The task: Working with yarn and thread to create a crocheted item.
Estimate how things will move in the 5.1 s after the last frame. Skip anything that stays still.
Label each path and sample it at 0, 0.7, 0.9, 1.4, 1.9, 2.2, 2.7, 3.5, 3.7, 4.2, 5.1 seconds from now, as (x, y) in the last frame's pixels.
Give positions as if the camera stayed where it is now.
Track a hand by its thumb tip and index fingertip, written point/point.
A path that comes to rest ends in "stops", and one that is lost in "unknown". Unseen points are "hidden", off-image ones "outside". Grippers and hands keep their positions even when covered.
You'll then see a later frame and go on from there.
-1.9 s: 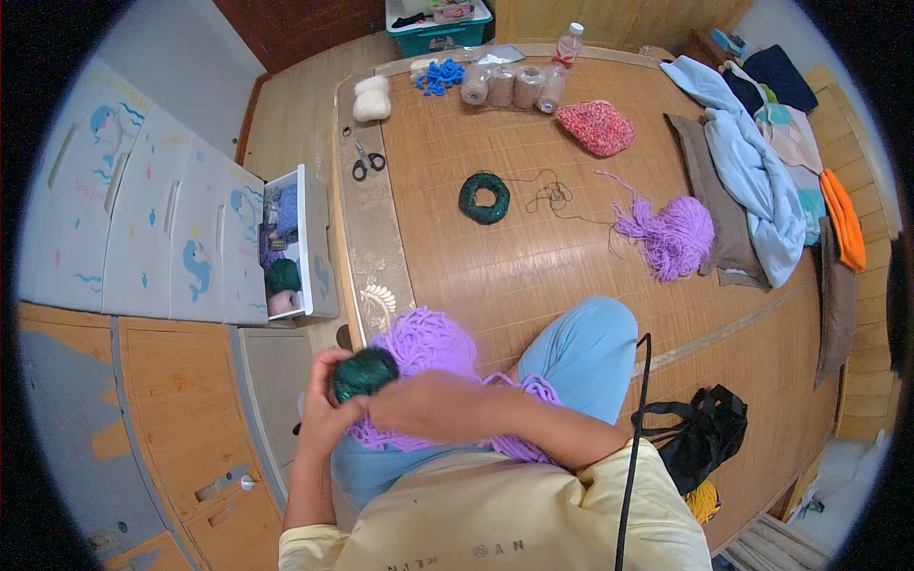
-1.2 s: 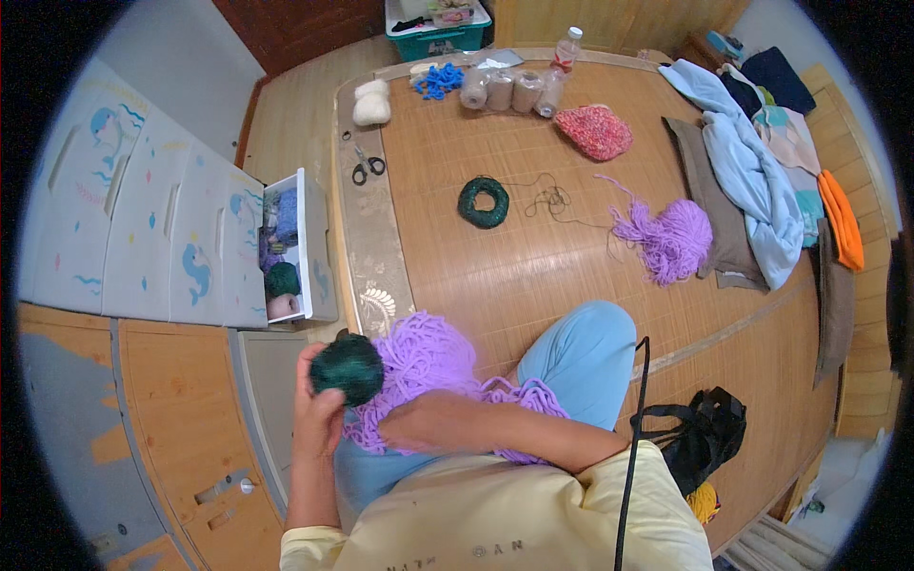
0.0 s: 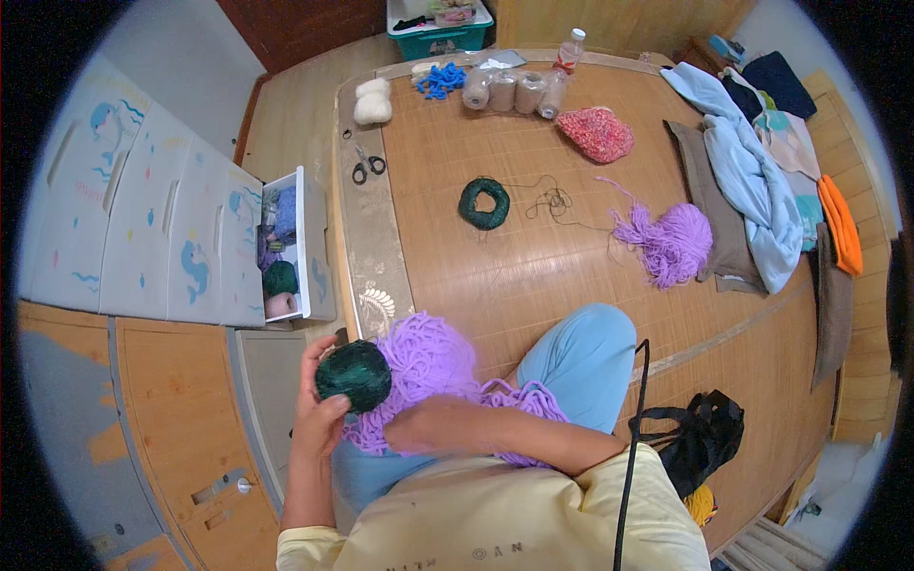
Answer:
dark green yarn ball: (353, 377) (360, 404) (368, 399) (377, 428) (348, 391) (368, 425) (346, 381) (355, 381) (381, 428) (350, 410) (346, 380)
left hand: (350, 400)/(334, 342) (352, 432)/(358, 370) (384, 430)/(366, 374) (367, 458)/(368, 388) (353, 427)/(348, 362) (354, 454)/(359, 386) (341, 407)/(332, 355) (355, 410)/(342, 356) (381, 451)/(374, 389) (324, 430)/(341, 370) (346, 413)/(334, 359)
right hand: (406, 448)/(413, 443) (404, 399)/(408, 398) (399, 426)/(401, 424) (401, 387)/(403, 385) (401, 430)/(404, 426) (405, 392)/(409, 388) (404, 437)/(407, 432) (408, 440)/(413, 434) (405, 389)/(408, 385) (404, 412)/(410, 409) (397, 456)/(400, 451)

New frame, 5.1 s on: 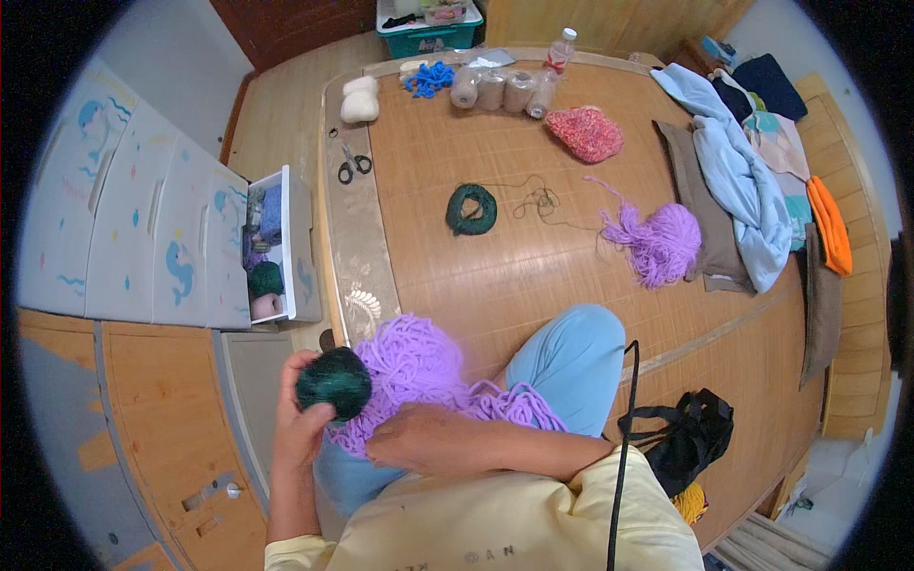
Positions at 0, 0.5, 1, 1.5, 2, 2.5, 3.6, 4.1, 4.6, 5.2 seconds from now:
dark green yarn ball: (334, 384) (360, 417) (349, 438) (334, 385) (359, 411) (348, 432) (376, 428) (343, 431) (348, 392) (364, 440)
left hand: (334, 418)/(322, 362) (372, 450)/(359, 388) (325, 466)/(342, 396) (331, 415)/(320, 356) (382, 444)/(366, 384) (345, 470)/(353, 397) (378, 458)/(369, 399) (317, 446)/(335, 390) (334, 424)/(328, 363) (342, 469)/(357, 394)
right hand: (387, 461)/(390, 455) (381, 416)/(382, 408) (388, 410)/(391, 405) (389, 444)/(390, 437) (381, 423)/(383, 417) (394, 402)/(396, 400) (390, 404)/(395, 402) (397, 422)/(401, 419) (403, 463)/(402, 456) (405, 408)/(405, 402)

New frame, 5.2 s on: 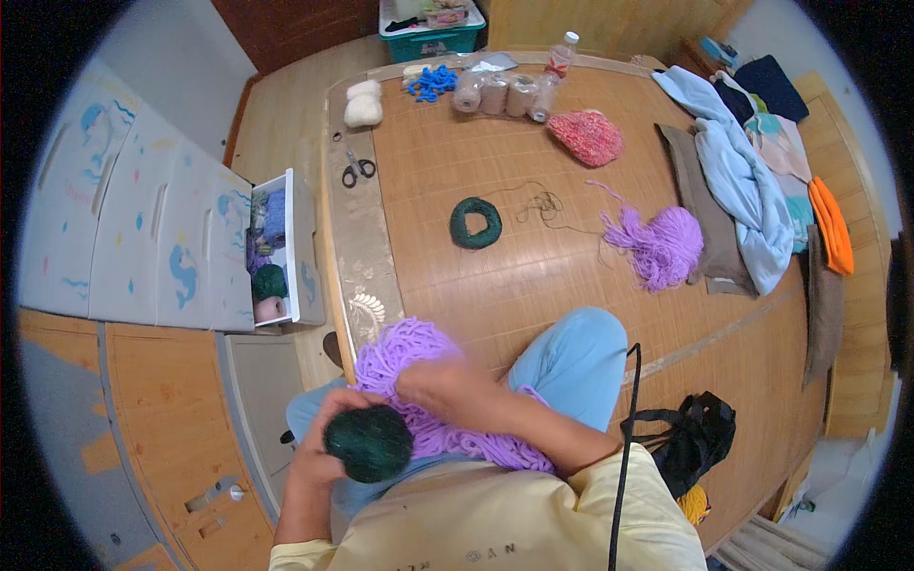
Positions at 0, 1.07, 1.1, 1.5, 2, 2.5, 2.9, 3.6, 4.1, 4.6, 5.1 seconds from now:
dark green yarn ball: (368, 443) (386, 436) (377, 429) (379, 433) (368, 388) (374, 392) (367, 388) (350, 399) (370, 420) (363, 427) (359, 400)
left hand: (346, 471)/(361, 397) (377, 454)/(370, 380) (370, 459)/(370, 381) (386, 470)/(383, 400) (374, 423)/(359, 360) (385, 423)/(363, 366) (381, 419)/(355, 361) (339, 432)/(338, 364) (387, 460)/(373, 389) (354, 463)/(352, 386) (356, 434)/(341, 368)
right hand: (409, 411)/(409, 405) (410, 409)/(408, 405) (412, 388)/(411, 387) (411, 392)/(409, 390) (419, 427)/(421, 423) (408, 437)/(414, 433) (407, 449)/(417, 445) (405, 447)/(404, 442) (401, 445)/(401, 437) (410, 413)/(413, 408) (400, 459)/(399, 453)

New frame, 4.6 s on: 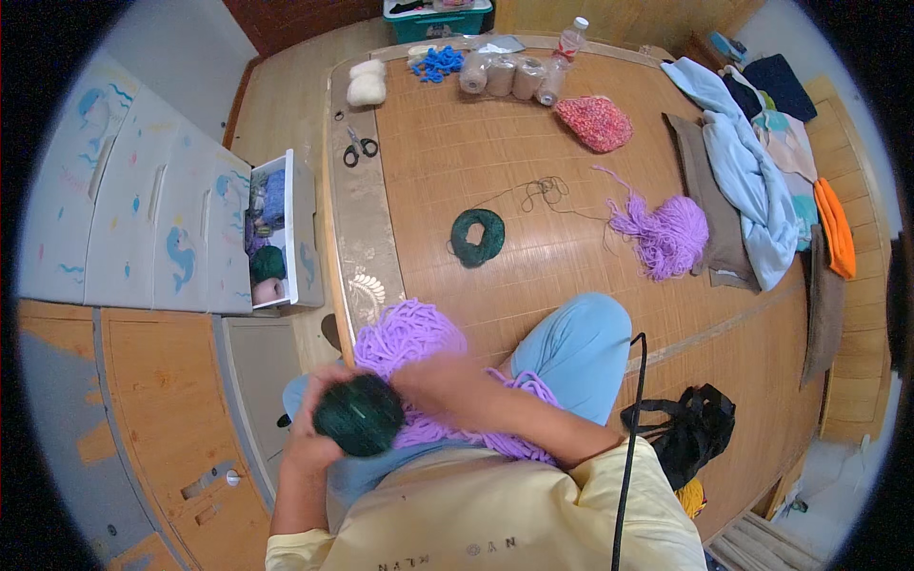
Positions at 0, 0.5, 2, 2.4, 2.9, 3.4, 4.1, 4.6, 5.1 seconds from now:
dark green yarn ball: (358, 414) (355, 385) (359, 402) (376, 425) (352, 416) (345, 399) (338, 376) (368, 416) (363, 440)
left hand: (350, 451)/(348, 370) (352, 421)/(337, 352) (372, 441)/(351, 369) (382, 463)/(371, 391) (350, 468)/(355, 382) unknown
right hand: (407, 399)/(410, 393) (397, 447)/(396, 441) (389, 426)/(389, 418) (390, 407)/(397, 404) (397, 405)/(399, 401) (394, 449)/(391, 445) (391, 455)/(393, 452) (396, 422)/(396, 415) (404, 388)/(404, 381)

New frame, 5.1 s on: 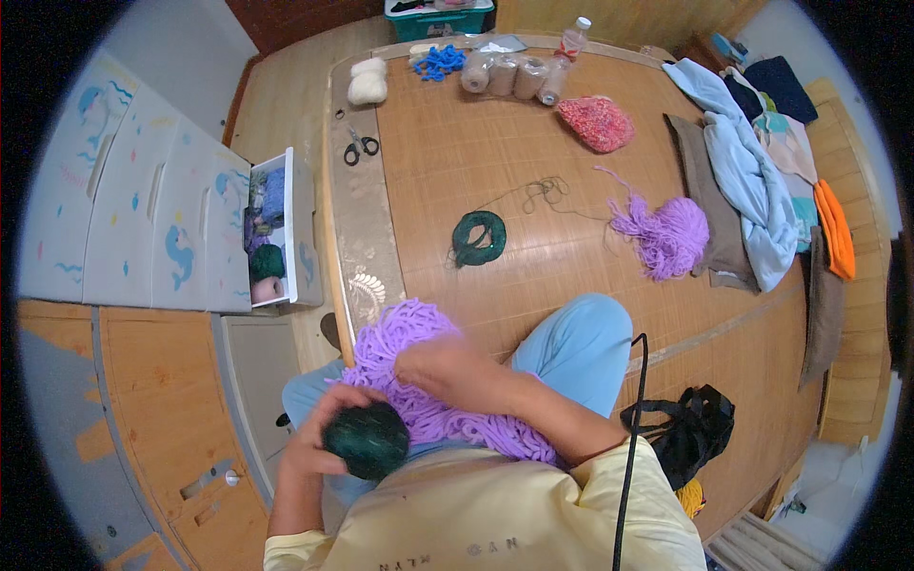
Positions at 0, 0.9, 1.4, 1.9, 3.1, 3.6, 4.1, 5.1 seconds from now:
dark green yarn ball: (366, 438) (336, 372) (370, 410) (347, 436) (339, 397) (346, 382) (373, 413) (377, 428)
left hand: (363, 463)/(369, 394) (324, 399)/(322, 343) (377, 446)/(367, 381) (319, 467)/(338, 390) (317, 421)/(326, 359) (353, 412)/(331, 352) (387, 452)/(375, 385) (353, 453)/(371, 394)
right hand: (408, 386)/(408, 379) (395, 429)/(396, 423) (396, 411)/(395, 405) (395, 404)/(396, 404) (400, 437)/(400, 430) (393, 449)/(398, 440) (399, 420)/(403, 416) (531, 190)/(529, 185)

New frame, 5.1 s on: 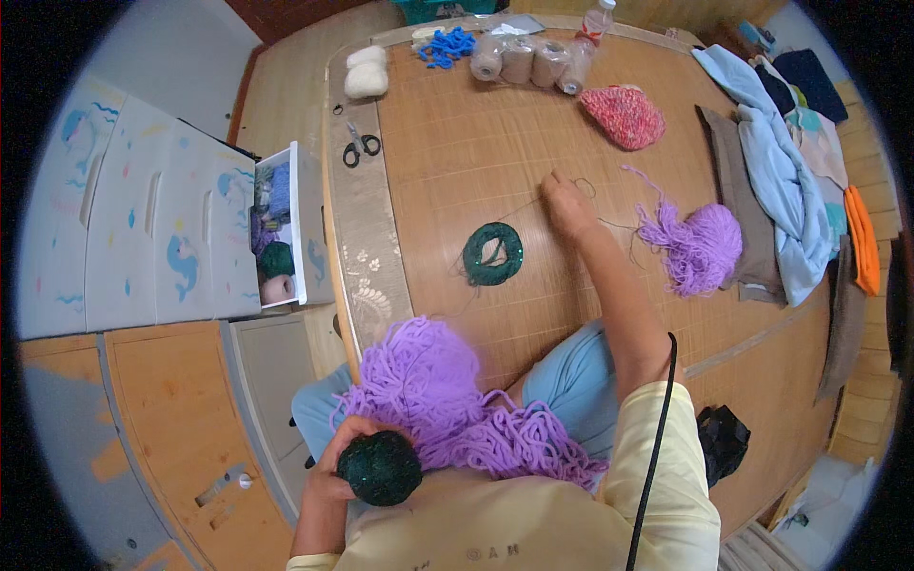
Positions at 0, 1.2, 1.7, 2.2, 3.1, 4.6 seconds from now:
dark green yarn ball: (378, 467) (356, 473) (354, 480) (367, 456) (348, 422) (355, 421)
loose tangle of dark green thread: (571, 190) (623, 202) (626, 203) (616, 214) stops
left hand: (354, 492)/(372, 431) (328, 499)/(346, 436) (322, 504)/(344, 440) (347, 491)/(356, 418) (362, 451)/(330, 393) (362, 453)/(340, 393)
right hand: (549, 191)/(546, 184) (571, 198)/(568, 185) (582, 194)/(585, 195) (470, 238)/(465, 239) (380, 482)/(385, 477) (382, 473)/(385, 467)

